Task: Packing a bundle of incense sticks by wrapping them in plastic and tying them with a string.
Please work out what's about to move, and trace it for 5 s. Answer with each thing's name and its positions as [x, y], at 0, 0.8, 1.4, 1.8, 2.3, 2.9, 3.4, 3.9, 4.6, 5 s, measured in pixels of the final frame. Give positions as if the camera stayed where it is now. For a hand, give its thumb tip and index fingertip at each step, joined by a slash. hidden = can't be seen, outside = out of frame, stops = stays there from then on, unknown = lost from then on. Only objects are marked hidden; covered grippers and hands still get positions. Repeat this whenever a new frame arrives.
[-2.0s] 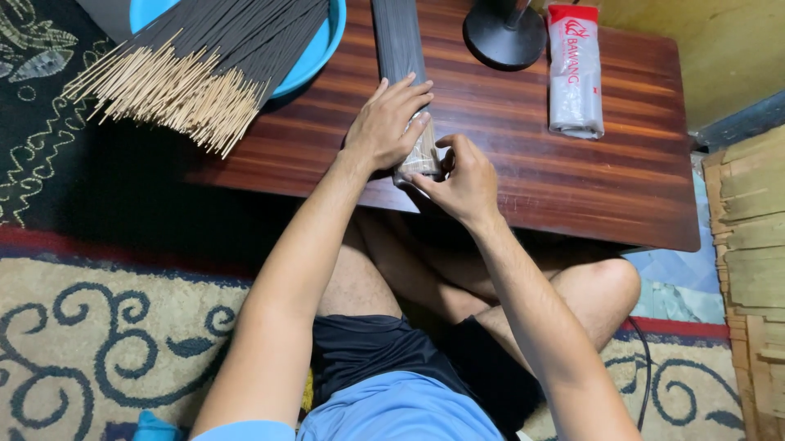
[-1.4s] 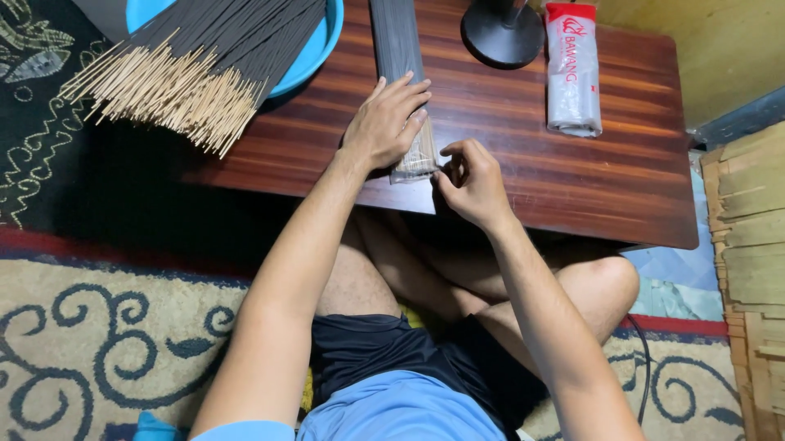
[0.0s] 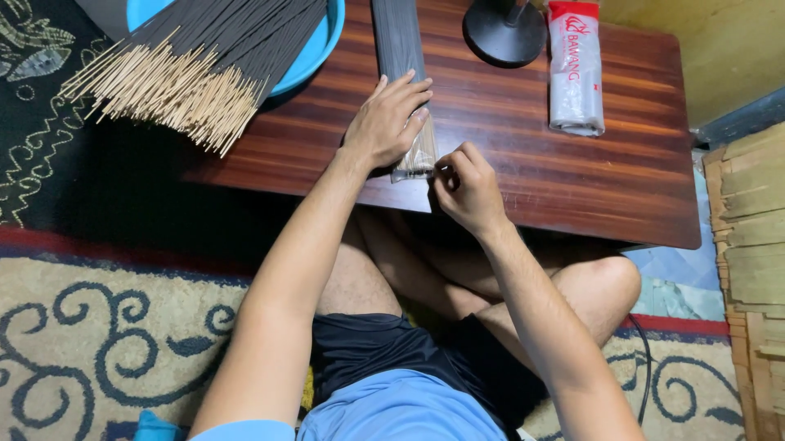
black incense stick: hidden hidden hidden hidden hidden [385, 92] [398, 145] [448, 212] [472, 257] [459, 264]
left hand: [423, 114]/[428, 95] [424, 114]/[429, 95] [364, 76]/[367, 67] [263, 44]/[263, 35] outside [395, 94]/[385, 84] [338, 77]/[350, 66] [428, 136]/[429, 126] [414, 155]/[413, 153] [418, 152]/[415, 152]
right hand: [443, 177]/[441, 166] [424, 175]/[439, 154] [420, 180]/[438, 155] [420, 179]/[439, 154] [422, 174]/[440, 152] [432, 159]/[446, 134] [446, 197]/[439, 195] [438, 174]/[432, 165] [451, 206]/[449, 203] [436, 203]/[437, 202]

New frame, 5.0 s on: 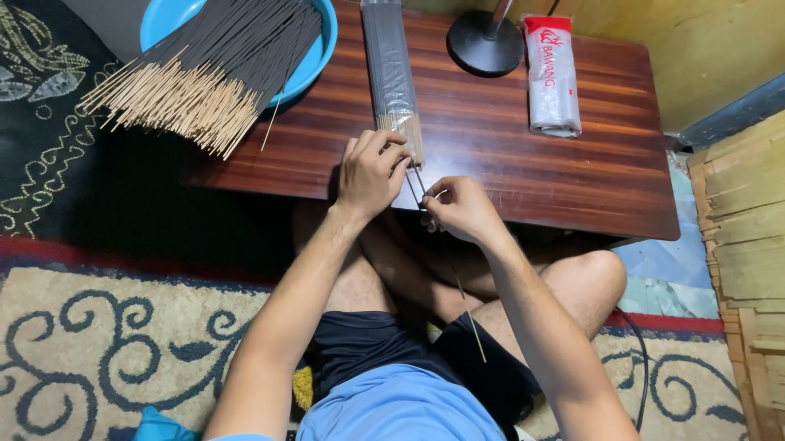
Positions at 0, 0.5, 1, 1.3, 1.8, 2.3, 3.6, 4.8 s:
black incense stick: [450, 262] [433, 247] [417, 218] [414, 189] [415, 170] [408, 143] hidden hidden
left hand: [408, 158]/[405, 157] [413, 162]/[400, 157] [405, 164]/[397, 156] [401, 137]/[388, 136] [407, 122]/[410, 97] stops
right hand: [426, 205]/[427, 204] [419, 194]/[420, 190] [415, 202]/[415, 195] [414, 186]/[417, 182] [411, 167]/[428, 162] [409, 165]/[424, 161] [411, 165]/[420, 162] [409, 167]/[432, 143]

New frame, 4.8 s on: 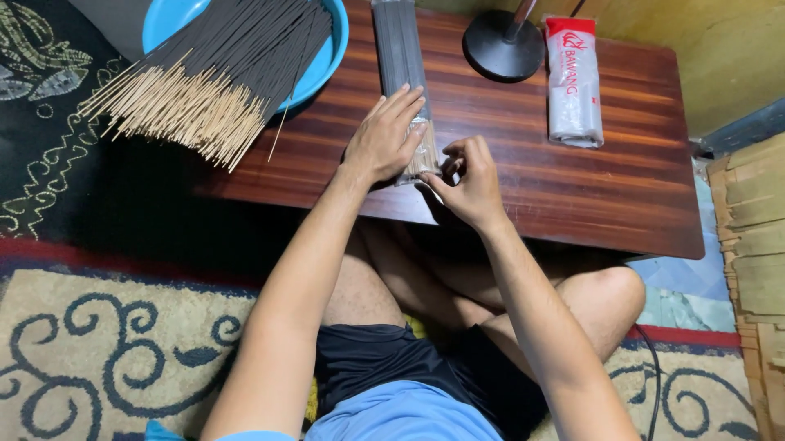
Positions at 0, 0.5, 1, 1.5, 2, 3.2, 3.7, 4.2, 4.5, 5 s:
black incense stick: hidden hidden hidden hidden hidden hidden hidden hidden [300, 73] [354, 114]
left hand: [424, 127]/[422, 101] [411, 123]/[412, 90] [412, 122]/[413, 100] [416, 128]/[416, 100] [418, 129]/[417, 102] [421, 127]/[420, 101] [288, 110]/[281, 87] [275, 101]/[258, 77] [292, 91]/[282, 78] [409, 145]/[406, 144]

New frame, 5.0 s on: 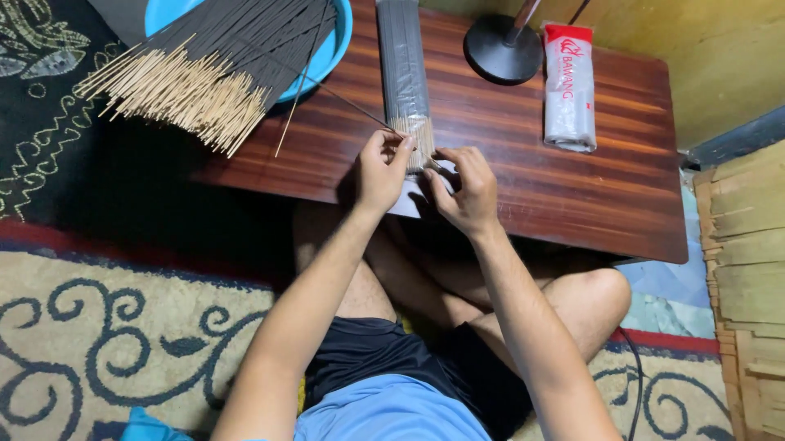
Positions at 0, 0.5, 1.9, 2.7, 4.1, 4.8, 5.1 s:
black incense stick: [358, 108] [357, 128] [481, 177] [468, 263] [447, 243] [431, 201] [428, 189]
left hand: [411, 141]/[408, 140] [362, 118]/[367, 101] [412, 142]/[412, 118] [419, 158]/[414, 157] [441, 177]/[427, 173] [406, 113]/[415, 85] [415, 121]/[421, 91]
right hand: [429, 168]/[436, 150] [452, 165]/[452, 158] [450, 159]/[444, 153] [441, 216]/[445, 211] [438, 213]/[439, 201] [431, 194]/[428, 182] [429, 178]/[429, 170]

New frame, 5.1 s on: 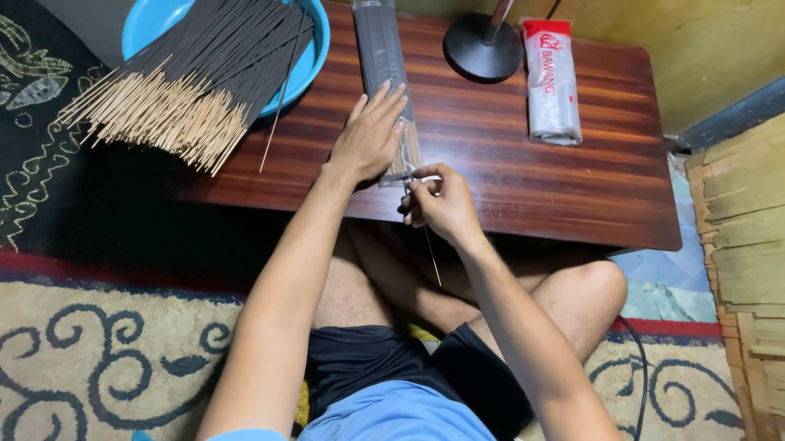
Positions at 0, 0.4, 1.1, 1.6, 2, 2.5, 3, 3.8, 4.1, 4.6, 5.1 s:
black incense stick: [416, 195] [417, 187] [409, 142] [410, 138] hidden hidden hidden hidden hidden hidden hidden
right hand: [416, 184]/[416, 175] [425, 206]/[435, 197] [422, 193]/[434, 183] [423, 190]/[435, 180] [416, 186]/[424, 174] [413, 183]/[425, 172] [412, 178]/[428, 167] [417, 174]/[430, 165] [416, 174]/[428, 165] [406, 176]/[429, 167] [407, 181]/[429, 165]

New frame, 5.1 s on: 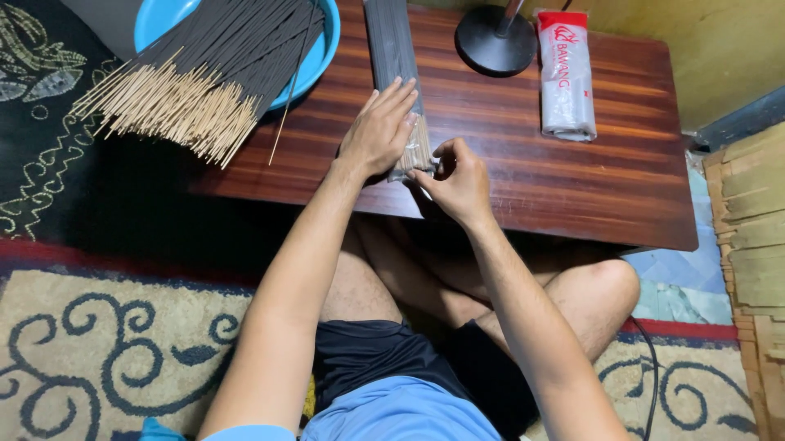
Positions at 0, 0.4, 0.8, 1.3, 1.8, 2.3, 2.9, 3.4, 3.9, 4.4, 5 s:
black incense stick: [291, 94] [296, 83] [301, 72] [361, 96] [369, 110] [358, 127] [418, 181] [458, 243] [462, 268] [441, 259] [435, 238]
left hand: [411, 118]/[415, 93] [352, 86]/[345, 78] [282, 118]/[279, 104] [364, 132]/[345, 130] [395, 135]/[366, 123] [384, 137]/[388, 129] [359, 124]/[366, 116] [409, 179]/[407, 149] [410, 159]/[411, 156] [427, 173]/[411, 171] [421, 172]/[408, 167]
right hand: [414, 175]/[437, 160] [414, 169]/[441, 155] [418, 164]/[440, 155] [427, 159]/[438, 158] [419, 183]/[414, 174] [422, 179]/[426, 156] [426, 195]/[425, 179] [448, 207]/[448, 199] [443, 221]/[444, 214] [431, 198]/[433, 193] [423, 205]/[423, 196]

